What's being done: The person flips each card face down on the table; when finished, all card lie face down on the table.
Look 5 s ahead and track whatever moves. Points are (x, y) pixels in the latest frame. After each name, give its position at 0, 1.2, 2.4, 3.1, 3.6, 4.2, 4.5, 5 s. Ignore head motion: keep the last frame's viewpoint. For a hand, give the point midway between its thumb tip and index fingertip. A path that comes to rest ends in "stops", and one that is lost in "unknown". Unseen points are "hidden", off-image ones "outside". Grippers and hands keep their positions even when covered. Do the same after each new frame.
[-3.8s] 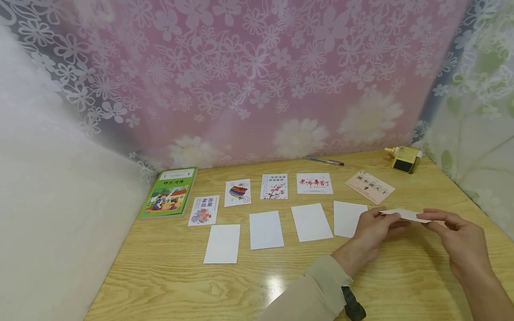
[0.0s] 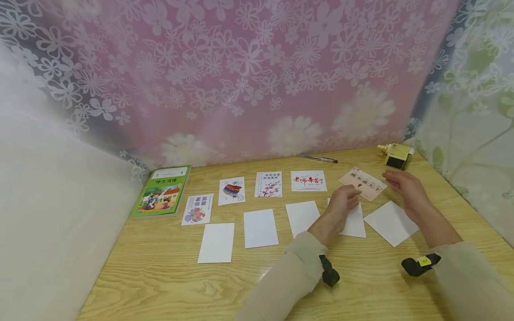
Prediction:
peach card with black calligraphy: (363, 184) (368, 174) (363, 172) (357, 166) (356, 172) (359, 177) (359, 178) (359, 182)
left hand: (363, 188) (363, 182) (353, 172) (348, 173) (351, 179) (349, 181) stops

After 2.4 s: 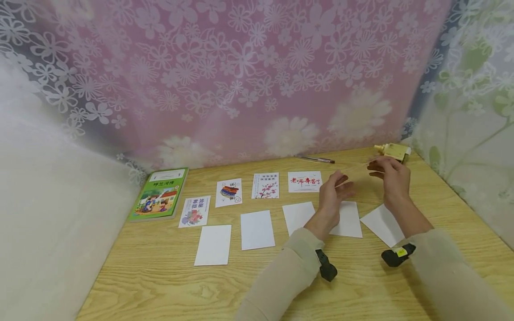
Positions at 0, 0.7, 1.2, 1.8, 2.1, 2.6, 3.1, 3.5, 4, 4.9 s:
peach card with black calligraphy: (359, 173) (352, 167) (352, 173) (355, 178) (355, 179) (355, 183) (359, 183) stops
left hand: (349, 172) (344, 174) (347, 180) (346, 182) (348, 184) (348, 185) (336, 182) (307, 176) (293, 175) (297, 177)
right hand: (377, 157) (371, 170) (372, 170) (374, 177) (374, 178) (376, 182) (362, 174) (340, 171) (333, 172) (330, 176)

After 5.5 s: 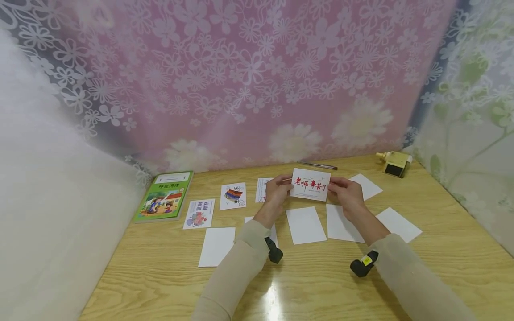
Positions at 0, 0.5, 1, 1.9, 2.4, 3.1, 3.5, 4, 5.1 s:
left hand: (299, 180) (299, 179) (297, 181) (295, 187) (296, 189) (294, 188) (273, 184) (261, 185) (258, 185)
right hand: (333, 182) (330, 183) (329, 183) (329, 187) (331, 182) (331, 179) (312, 178) (290, 183) (281, 183)

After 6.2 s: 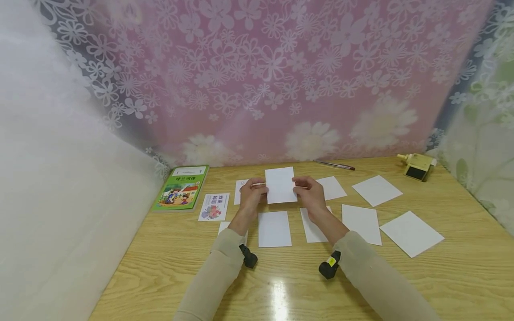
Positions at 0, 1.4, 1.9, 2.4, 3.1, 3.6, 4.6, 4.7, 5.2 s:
left hand: (272, 184) (272, 193) (271, 192) (255, 184) (238, 185) stops
right hand: (298, 184) (299, 184) (298, 185) (285, 183) (268, 187) (268, 189) (266, 192) stops

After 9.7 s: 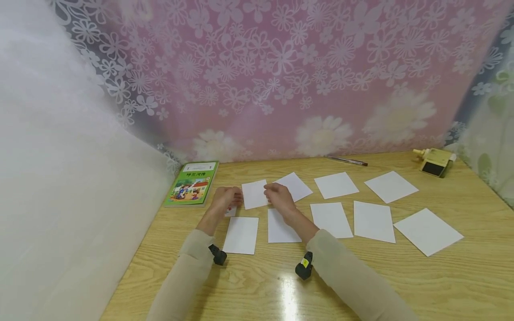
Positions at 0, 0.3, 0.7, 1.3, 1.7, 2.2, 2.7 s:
card with purple text and flowers: (225, 203) (225, 203) (225, 203) (222, 203) (222, 202) (220, 200) (220, 192)
left hand: (246, 191) (236, 190) (223, 196) (222, 195) (219, 191) (215, 193) (214, 186)
right hand: (270, 189) (259, 190) (246, 195) (242, 195) stops

